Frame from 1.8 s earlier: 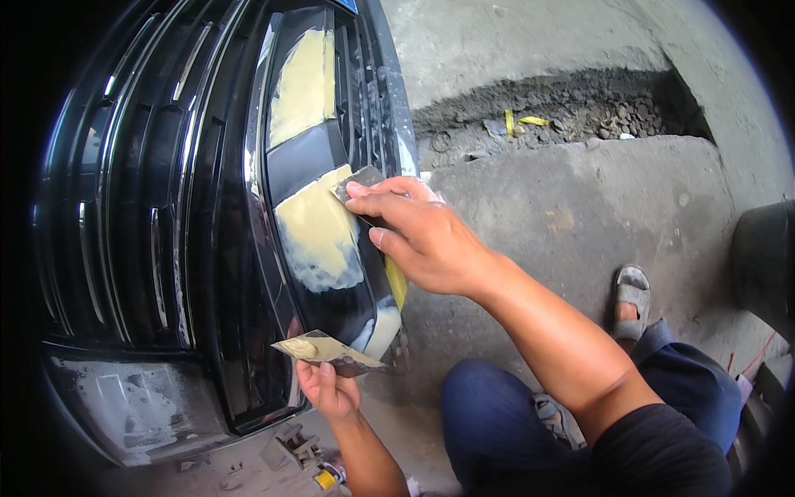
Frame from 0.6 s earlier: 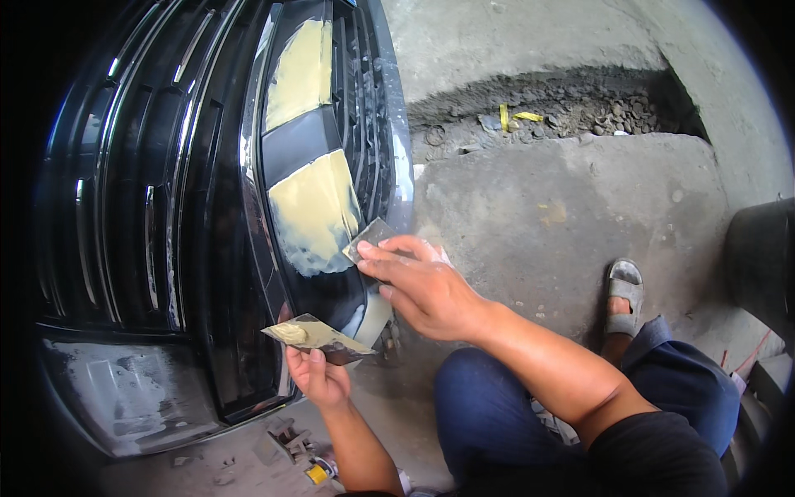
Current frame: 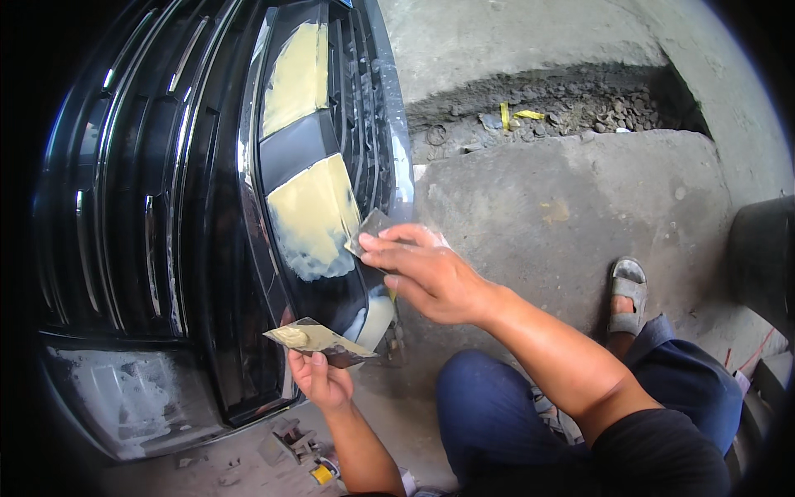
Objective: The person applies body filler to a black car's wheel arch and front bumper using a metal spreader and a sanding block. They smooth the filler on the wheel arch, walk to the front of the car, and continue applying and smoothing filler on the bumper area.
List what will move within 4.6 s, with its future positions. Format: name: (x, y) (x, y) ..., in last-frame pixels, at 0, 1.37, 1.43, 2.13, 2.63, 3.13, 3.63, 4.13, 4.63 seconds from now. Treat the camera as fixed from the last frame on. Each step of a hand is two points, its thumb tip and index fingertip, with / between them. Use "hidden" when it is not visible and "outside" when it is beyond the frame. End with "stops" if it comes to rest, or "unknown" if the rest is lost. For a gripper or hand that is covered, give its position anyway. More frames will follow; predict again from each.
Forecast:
metal plate with filler blob: (319, 342) (317, 324) (310, 322) (324, 336) stops
thin metal filler spreader: (375, 239) (380, 324) (381, 321) (362, 177) (360, 201) (373, 216) (382, 212) (377, 180) (390, 240)
right hand: (395, 278)/(368, 253) (415, 337)/(379, 313) (425, 349)/(393, 332) (382, 234)/(347, 213) (384, 243)/(352, 227) (395, 260)/(364, 246) (405, 250)/(374, 237) (401, 228)/(372, 211) (415, 271)/(384, 257)

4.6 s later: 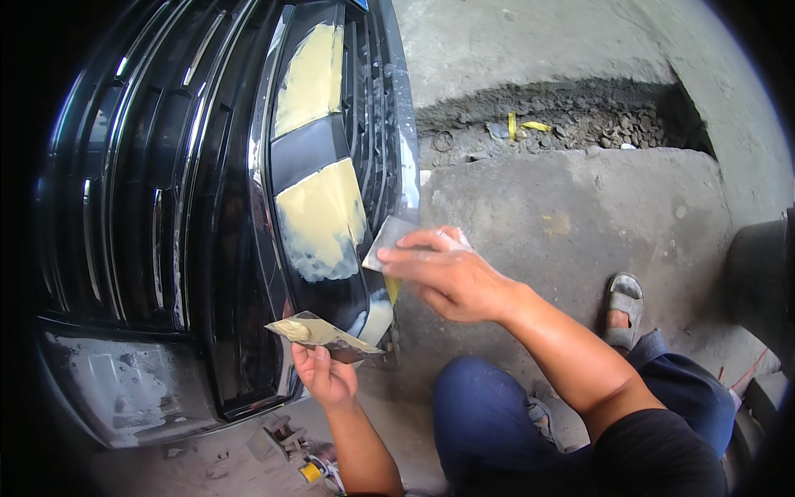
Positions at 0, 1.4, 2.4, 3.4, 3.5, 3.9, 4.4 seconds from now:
metal plate with filler blob: (323, 337) (324, 337) (322, 337) (320, 337) (321, 337) (398, 349) (362, 384)
thin metal filler spreader: (394, 246) (385, 244) (392, 244) (386, 245) (393, 247) (406, 277) (349, 347)
left hand: (322, 350)/(300, 320) (324, 351)/(297, 316) (323, 353)/(300, 324) (319, 353)/(296, 322) (319, 352)/(297, 321) (384, 356)/(377, 315) (358, 394)/(346, 358)
right hand: (416, 277)/(387, 262) (404, 284)/(376, 275) (420, 286)/(389, 272) (409, 285)/(385, 260) (419, 287)/(396, 256) (433, 270)/(396, 249) (378, 205)/(374, 148)

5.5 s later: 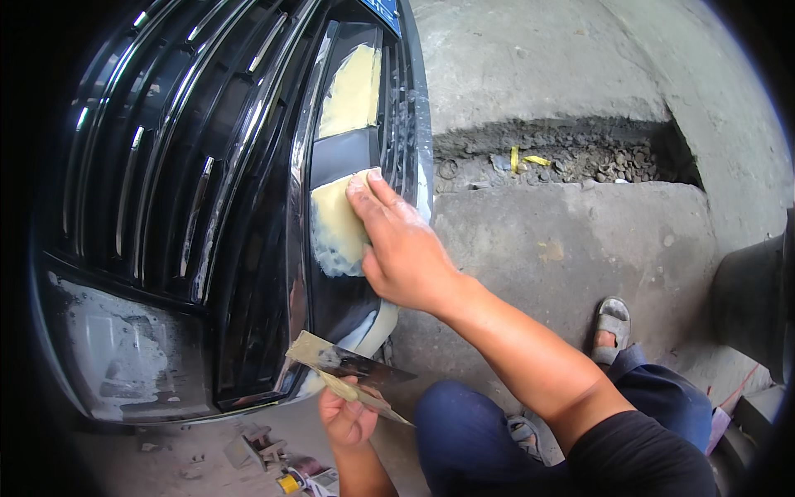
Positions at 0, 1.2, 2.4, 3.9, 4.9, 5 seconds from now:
metal plate with filler blob: (360, 396) (374, 407) (379, 414) (339, 398) stops
thin metal filler spreader: (348, 362) (359, 373) (366, 374) (390, 405) (351, 376) (347, 377)
left hand: (353, 405)/(345, 371) (358, 413)/(352, 383) (370, 422)/(366, 395) (337, 417)/(325, 391) (336, 413)/(330, 375) (335, 413)/(329, 375)
right hand: (376, 242)/(361, 186) (357, 256)/(337, 201) (391, 342)/(397, 296) (397, 399)/(358, 324) (419, 416)/(329, 408) (404, 421)/(334, 410)

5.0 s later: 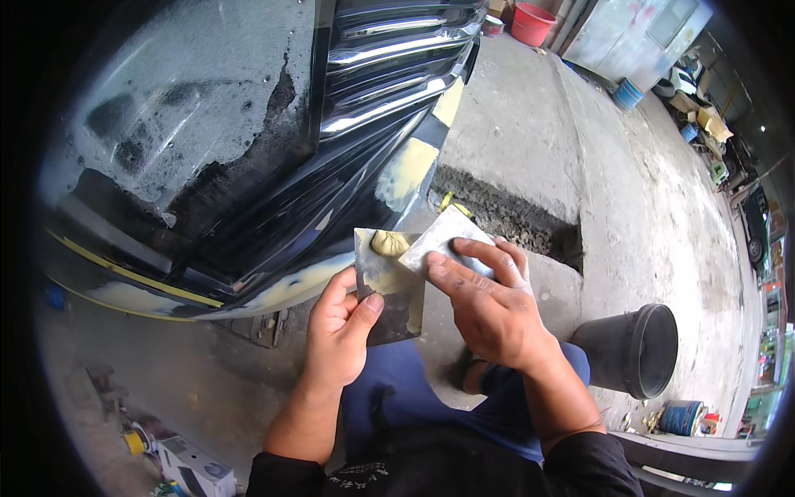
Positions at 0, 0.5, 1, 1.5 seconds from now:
metal plate with filler blob: (390, 283) (287, 268) (298, 274) (310, 280)
thin metal filler spreader: (450, 248) (494, 264) (597, 302) (519, 265)
left hand: (377, 296)/(378, 262) (275, 278)/(272, 256) (296, 278)/(285, 264) (298, 288)/(299, 268)
right hand: (462, 296)/(432, 271) (499, 307)/(491, 248) (591, 327)/(597, 283) (532, 283)/(526, 250)

